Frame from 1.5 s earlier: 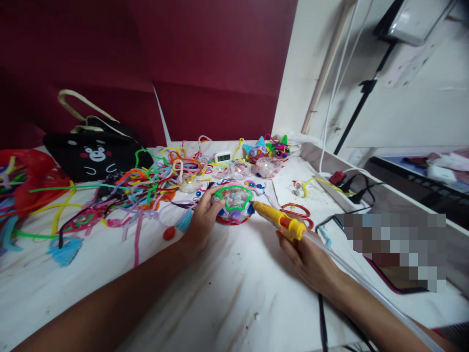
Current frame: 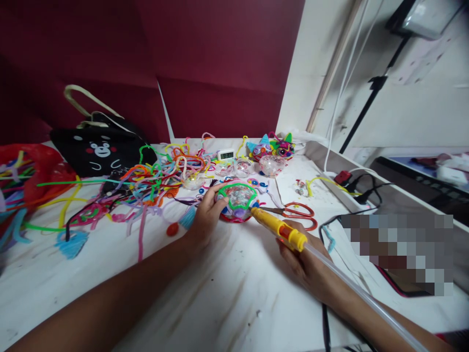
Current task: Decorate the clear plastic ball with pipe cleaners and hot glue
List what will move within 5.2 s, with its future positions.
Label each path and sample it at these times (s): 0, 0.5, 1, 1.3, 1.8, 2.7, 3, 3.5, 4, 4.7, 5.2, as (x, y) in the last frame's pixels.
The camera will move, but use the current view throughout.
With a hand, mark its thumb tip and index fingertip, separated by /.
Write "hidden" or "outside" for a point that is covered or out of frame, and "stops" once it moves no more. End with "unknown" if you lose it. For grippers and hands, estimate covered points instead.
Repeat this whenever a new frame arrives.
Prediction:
yellow hot glue gun: (287, 235) (286, 236) (283, 238) (281, 238) (282, 240) (298, 231) (284, 247) (271, 254) stops
right hand: (282, 244)/(278, 237) (283, 246)/(277, 239) (280, 245)/(274, 236) (278, 244)/(272, 232) (278, 246)/(273, 232) (287, 249)/(283, 244) (274, 266)/(282, 267) (269, 232)/(273, 236) (253, 203)/(248, 202) (249, 208)/(247, 204) (248, 205)/(247, 200)

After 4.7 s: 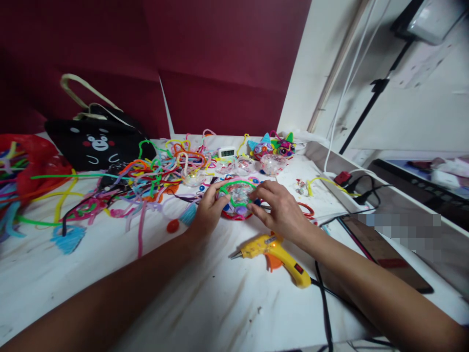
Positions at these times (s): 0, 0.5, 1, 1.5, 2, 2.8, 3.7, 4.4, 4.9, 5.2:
left hand: (228, 195)/(228, 182) (227, 195)/(227, 183) (227, 196)/(229, 181) (226, 195)/(226, 183) (224, 195)/(226, 182) (226, 193)/(229, 179) (225, 183)/(224, 186) (230, 190)/(233, 187) (234, 200)/(240, 189) (235, 201)/(240, 189)
right hand: (251, 206)/(250, 202) (250, 203)/(249, 198) (251, 204)/(251, 198) (248, 204)/(249, 182) (248, 203)/(248, 185) (255, 204)/(247, 182) (248, 189)/(244, 171) (250, 190)/(244, 169) (249, 190)/(246, 173) (249, 191)/(249, 181)

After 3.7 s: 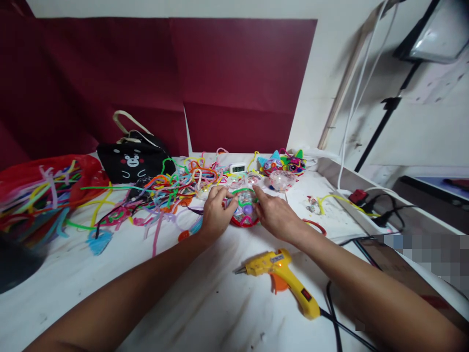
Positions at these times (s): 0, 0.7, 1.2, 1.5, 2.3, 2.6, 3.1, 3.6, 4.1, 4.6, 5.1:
left hand: (234, 198)/(233, 200) (238, 204)/(241, 201) (242, 214)/(248, 204) (242, 215)/(247, 204) (244, 215)/(249, 204) (245, 215)/(249, 205) (241, 211)/(246, 202) (239, 211)/(246, 200) (242, 215)/(246, 201) stops
right hand: (256, 204)/(253, 186) (257, 205)/(252, 185) (257, 205)/(254, 188) (257, 206)/(256, 197) (258, 208)/(256, 207) (259, 209)/(256, 210) (259, 213)/(253, 202) (258, 215)/(252, 201) stops

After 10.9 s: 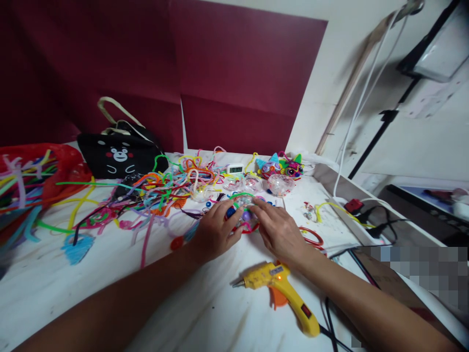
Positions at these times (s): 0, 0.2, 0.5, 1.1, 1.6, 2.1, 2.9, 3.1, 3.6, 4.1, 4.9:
clear plastic ball decorated with pipe cleaners: (243, 210) (243, 211) (244, 211) (245, 211) (245, 212) (245, 212) (243, 213) (244, 213) (246, 215) (247, 216) (252, 217)
left hand: (240, 225)/(244, 211) (241, 226)/(245, 211) (239, 225)/(243, 209) (235, 219)/(242, 210) (235, 219)/(243, 208) (230, 203)/(232, 192) (234, 203)/(230, 197) (235, 203)/(233, 199) (236, 207)/(238, 204) (235, 207)/(239, 209) (241, 211)/(239, 209)
right hand: (261, 223)/(249, 208) (260, 224)/(247, 209) (261, 222)/(248, 210) (260, 224)/(249, 210) (258, 225)/(246, 213) (260, 227)/(247, 214) (264, 227)/(250, 216) (268, 230)/(253, 218) (272, 232)/(256, 221) (271, 235)/(255, 223) (269, 239)/(257, 225)

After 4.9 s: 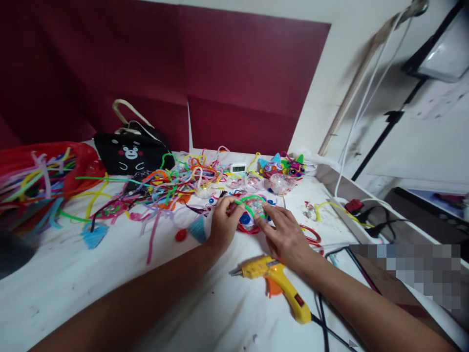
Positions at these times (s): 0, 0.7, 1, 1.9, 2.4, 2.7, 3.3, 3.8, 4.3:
clear plastic ball decorated with pipe cleaners: (251, 212) (251, 213) (251, 213) (257, 200) (260, 191) (257, 193) (245, 189) (248, 189) (251, 194)
red-handled scissors: (307, 236) (307, 236) (307, 236) (307, 236) (307, 236) (307, 236) (307, 236) (307, 236) (295, 235)
left hand: (241, 206)/(239, 205) (248, 207)/(240, 202) (250, 208)/(247, 203) (254, 199)/(251, 189) (256, 193)/(249, 174) (254, 193)/(246, 177) (246, 187)/(235, 174) (248, 187)/(236, 178) (255, 196)/(239, 180)
right hand: (267, 233)/(256, 220) (266, 233)/(256, 220) (267, 234)/(256, 221) (277, 231)/(262, 215) (278, 225)/(262, 211) (275, 224)/(260, 211) (322, 199)/(315, 191) (364, 279)/(361, 285) (297, 238)/(294, 234)

